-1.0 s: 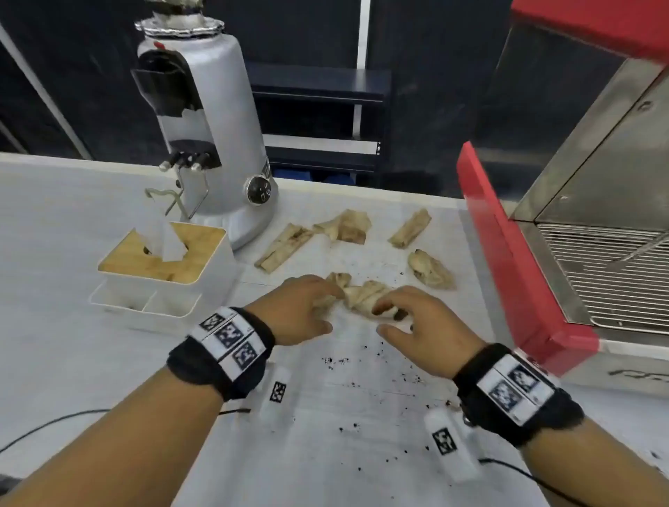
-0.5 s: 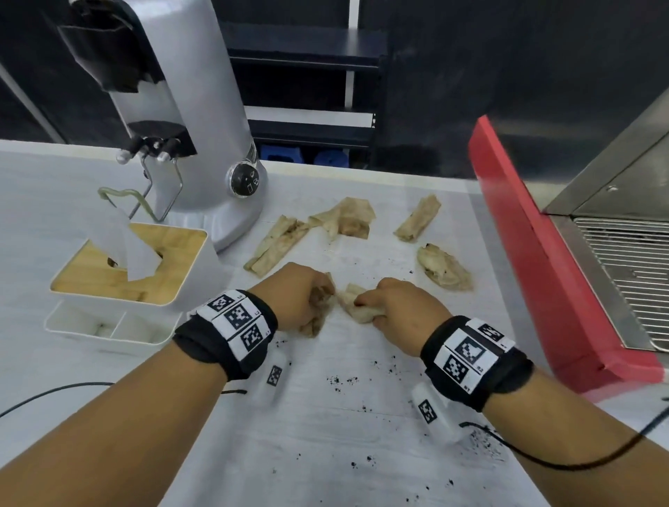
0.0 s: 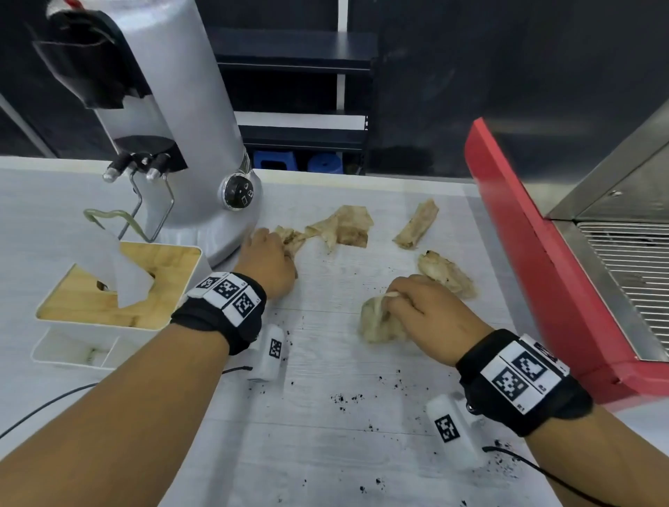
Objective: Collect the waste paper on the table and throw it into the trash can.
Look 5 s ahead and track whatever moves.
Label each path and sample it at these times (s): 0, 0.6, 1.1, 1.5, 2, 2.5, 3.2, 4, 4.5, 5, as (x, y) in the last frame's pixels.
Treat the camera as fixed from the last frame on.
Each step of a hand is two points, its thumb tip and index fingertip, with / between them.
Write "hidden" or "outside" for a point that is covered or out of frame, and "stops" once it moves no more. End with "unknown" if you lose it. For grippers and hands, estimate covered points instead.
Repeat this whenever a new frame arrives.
crumpled brown paper wad: (379, 320) (434, 261) (434, 267) (443, 270) (458, 275) (479, 283) outside outside outside outside
wide crumpled brown paper: (344, 226) (344, 226) (358, 218) (352, 231) (336, 209) (370, 261) outside outside outside outside
left hand: (286, 260)/(280, 259) (287, 228)/(308, 205) (370, 240)/(359, 194) (353, 235)/(343, 237) (341, 208)/(347, 192) (412, 274)/(392, 270) outside outside outside outside
right hand: (384, 296)/(399, 319) (424, 268)/(430, 242) (415, 268)/(436, 275) (419, 225)/(430, 227) (403, 239)/(409, 228) (438, 276)/(461, 290) outside outside outside outside

